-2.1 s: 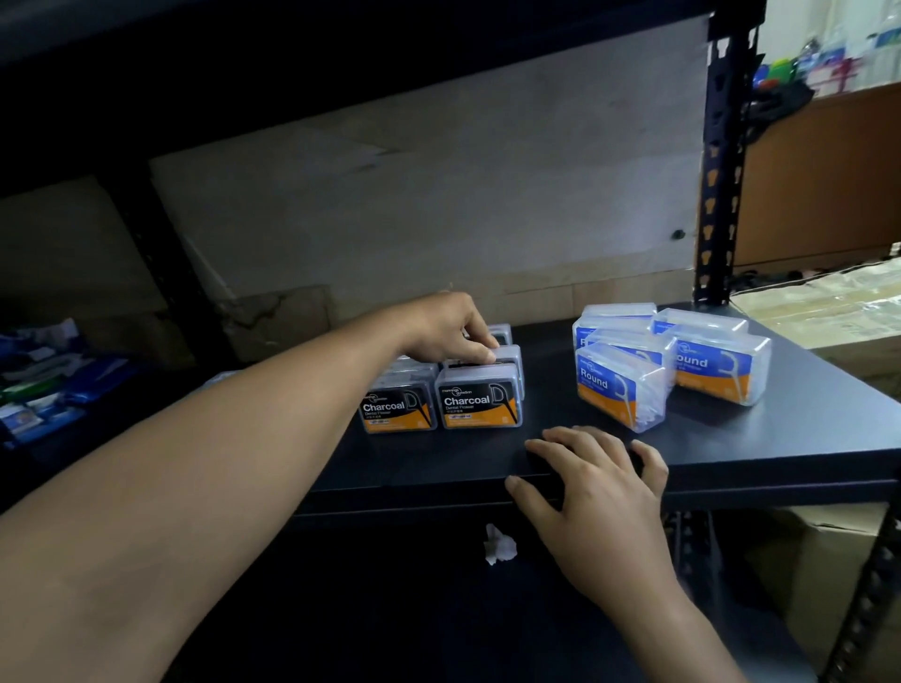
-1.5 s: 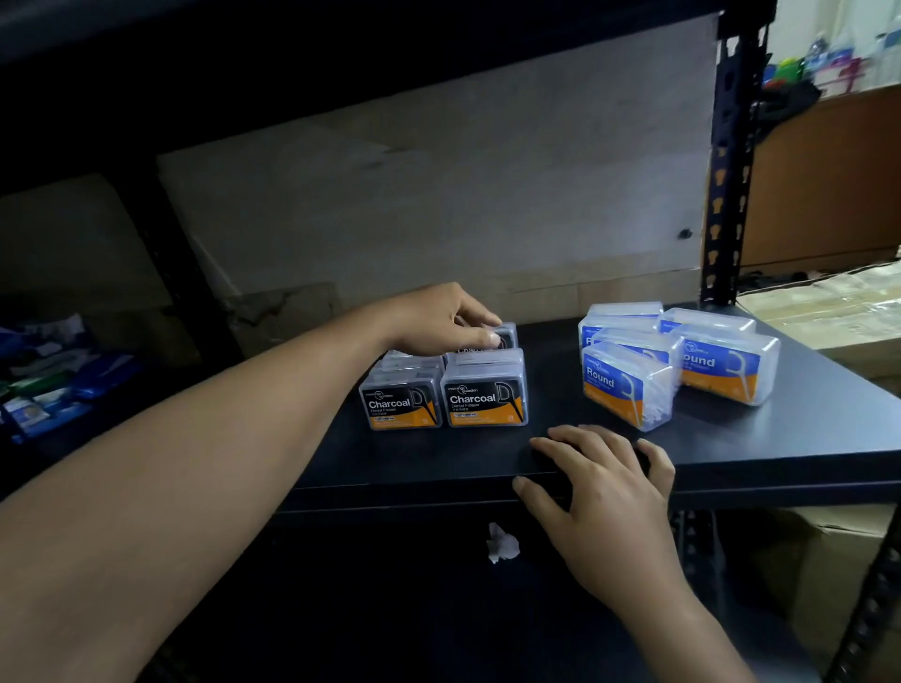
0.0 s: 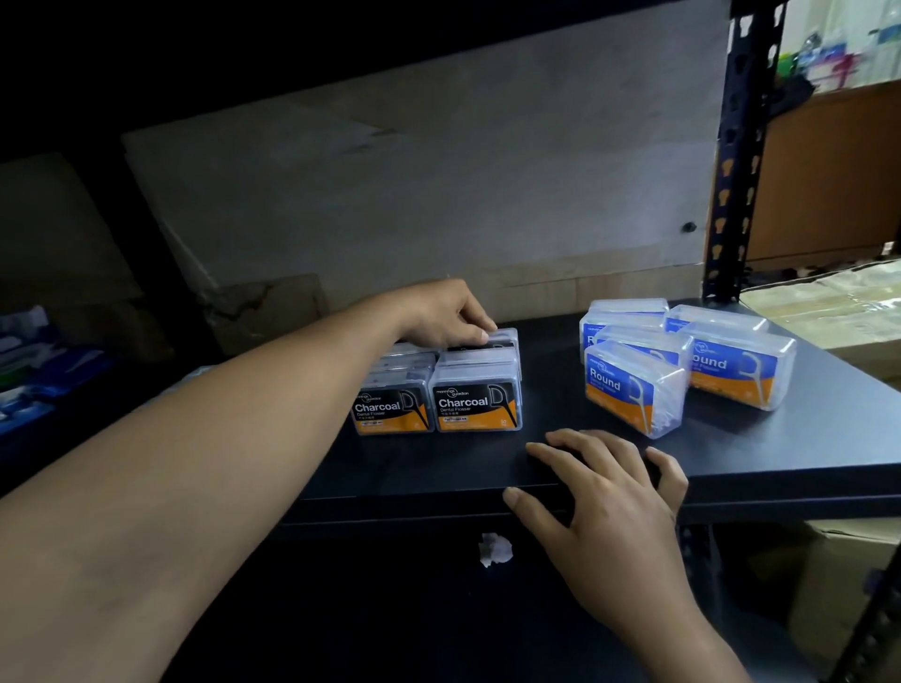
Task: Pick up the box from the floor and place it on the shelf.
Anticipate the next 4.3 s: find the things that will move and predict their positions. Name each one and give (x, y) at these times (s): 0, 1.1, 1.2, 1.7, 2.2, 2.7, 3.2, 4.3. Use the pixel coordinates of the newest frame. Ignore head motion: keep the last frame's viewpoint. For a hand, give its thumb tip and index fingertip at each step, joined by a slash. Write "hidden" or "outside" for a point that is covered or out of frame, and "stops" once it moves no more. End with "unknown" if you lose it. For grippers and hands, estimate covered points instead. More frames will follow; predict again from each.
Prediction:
left hand: (488, 337)/(496, 330) (422, 342)/(431, 345) (422, 343)/(431, 345) (428, 337)/(433, 323) (397, 415)/(424, 341) (403, 417)/(426, 340) (442, 365)/(437, 314) (638, 404)/(637, 353)
right hand: (514, 492)/(530, 462) (513, 492)/(529, 462) (513, 493)/(529, 461) (512, 495)/(528, 463) (514, 494)/(530, 462) (513, 494)/(529, 462) (603, 488)/(604, 460) (693, 473)/(699, 444)

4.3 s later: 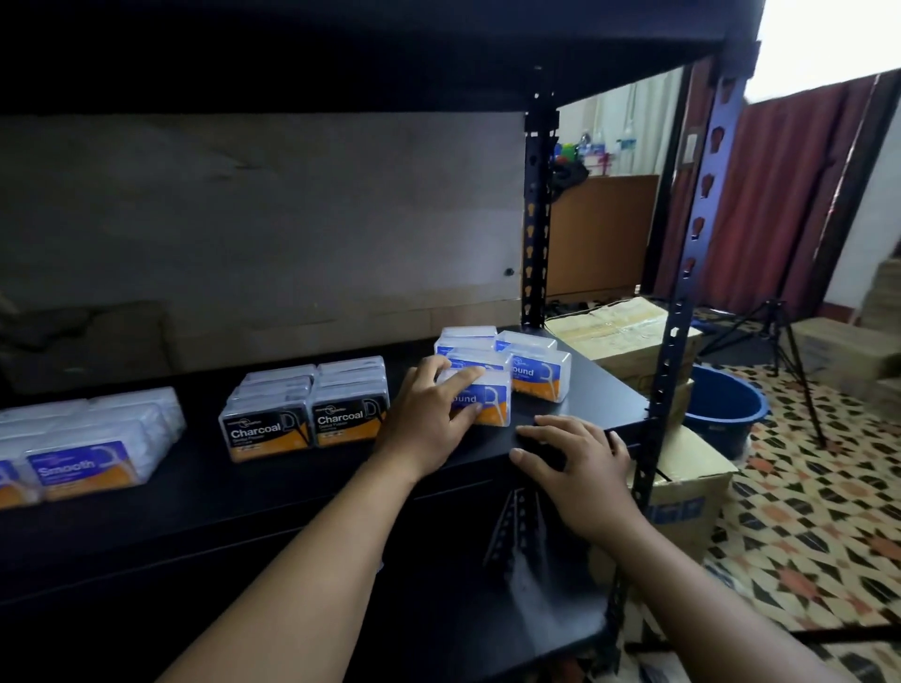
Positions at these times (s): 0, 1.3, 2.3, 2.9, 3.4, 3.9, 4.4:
blue Round floss box: (476, 397) (492, 389) (486, 392) stops
left hand: (479, 404)/(477, 366) (479, 380)/(464, 348) (487, 389)/(474, 351) (508, 347)/(501, 331) (554, 362)/(540, 345) (551, 369)/(545, 352) (529, 328)/(532, 321)
right hand: (515, 448)/(518, 428) (557, 445)/(556, 427) (556, 444)/(554, 426) (557, 442)/(556, 425) (564, 442)/(569, 423) (563, 445)/(571, 423) (571, 443)/(571, 423)

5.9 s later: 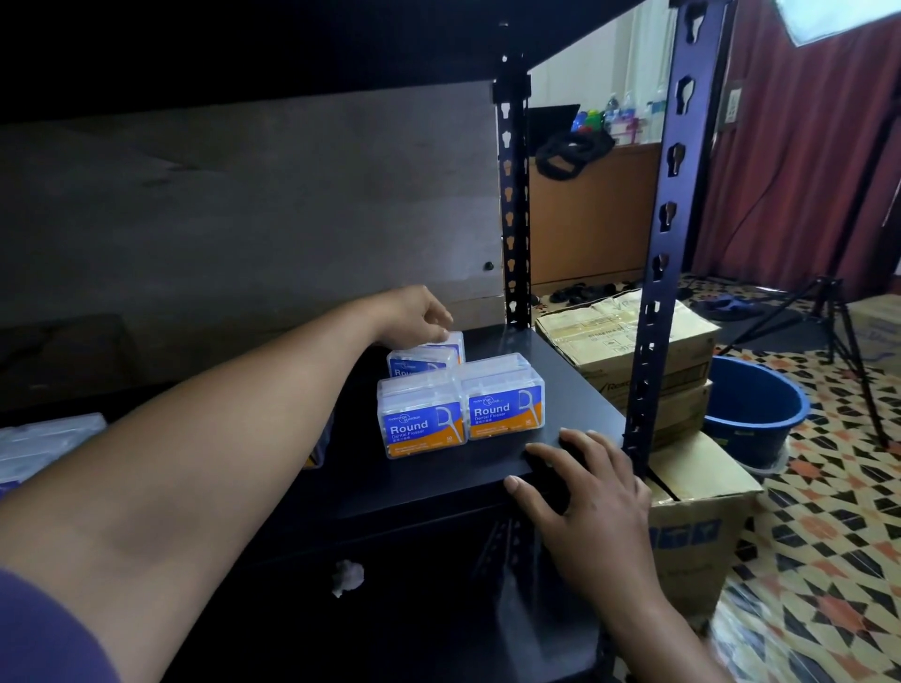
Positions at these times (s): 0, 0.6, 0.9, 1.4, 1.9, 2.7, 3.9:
blue Round floss box: (442, 345) (486, 348) (483, 349) (483, 349) (483, 349) (488, 351) (483, 357)
left hand: (446, 335)/(451, 323) (491, 338)/(496, 330) (441, 327)/(456, 327) (410, 363)/(421, 361) (416, 352)/(423, 349) (480, 349)/(491, 337) (443, 371)/(436, 336)

